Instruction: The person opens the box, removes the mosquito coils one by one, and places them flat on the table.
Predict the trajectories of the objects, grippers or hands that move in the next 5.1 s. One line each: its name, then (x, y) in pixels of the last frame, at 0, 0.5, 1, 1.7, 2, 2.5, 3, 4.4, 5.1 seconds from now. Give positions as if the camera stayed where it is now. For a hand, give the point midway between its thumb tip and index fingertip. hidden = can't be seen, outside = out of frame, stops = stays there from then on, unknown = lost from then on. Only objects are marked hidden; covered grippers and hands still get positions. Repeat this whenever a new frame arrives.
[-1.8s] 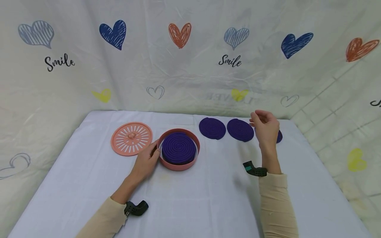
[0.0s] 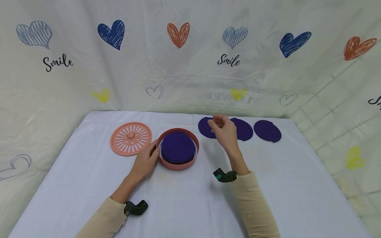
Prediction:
right hand: (216, 119) (206, 124) (200, 128) (192, 134) (189, 137) (188, 138) (187, 138) (184, 140) (185, 141)

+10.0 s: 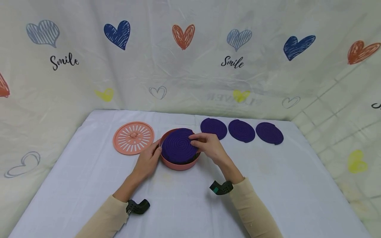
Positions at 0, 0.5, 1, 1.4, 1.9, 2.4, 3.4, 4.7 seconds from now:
purple mosquito coil: (180, 145) (186, 142) (194, 140) (200, 140) (208, 140) (215, 141) (219, 146) (218, 150)
right hand: (195, 141) (200, 139) (209, 137) (216, 137) (223, 138) (230, 139) (234, 144) (233, 149)

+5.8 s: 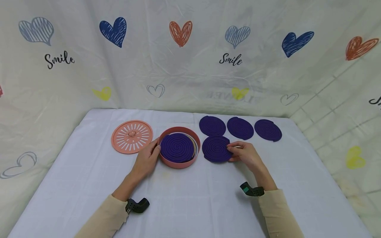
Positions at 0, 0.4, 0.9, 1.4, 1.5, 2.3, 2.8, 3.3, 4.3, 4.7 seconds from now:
right hand: (233, 148) (234, 149) (237, 149) (239, 149) (239, 149) (239, 146) (238, 143) (233, 139) (218, 131) (210, 130)

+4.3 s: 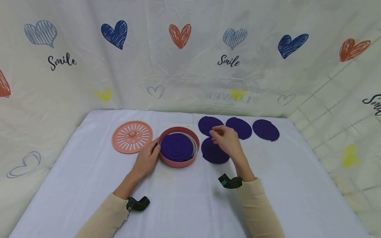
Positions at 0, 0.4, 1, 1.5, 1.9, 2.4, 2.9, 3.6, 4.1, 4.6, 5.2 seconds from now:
right hand: (216, 130) (209, 130) (202, 132) (197, 134) (194, 137) (191, 139) (190, 140) (189, 139) (191, 137) (192, 137) (190, 140)

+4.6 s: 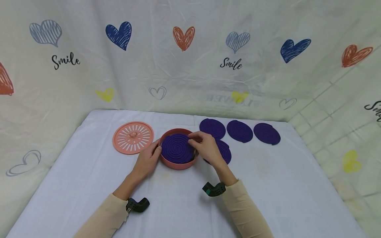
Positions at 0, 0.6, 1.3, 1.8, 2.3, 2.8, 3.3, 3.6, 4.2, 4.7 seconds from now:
purple mosquito coil: (177, 148) (177, 148) (177, 148) (177, 148) (178, 148) (178, 148) (180, 145) (182, 144) (191, 143) (199, 142)
right hand: (194, 139) (191, 142) (190, 145) (191, 144) (192, 143) (192, 142) (195, 141) (197, 141) (206, 141) (215, 140)

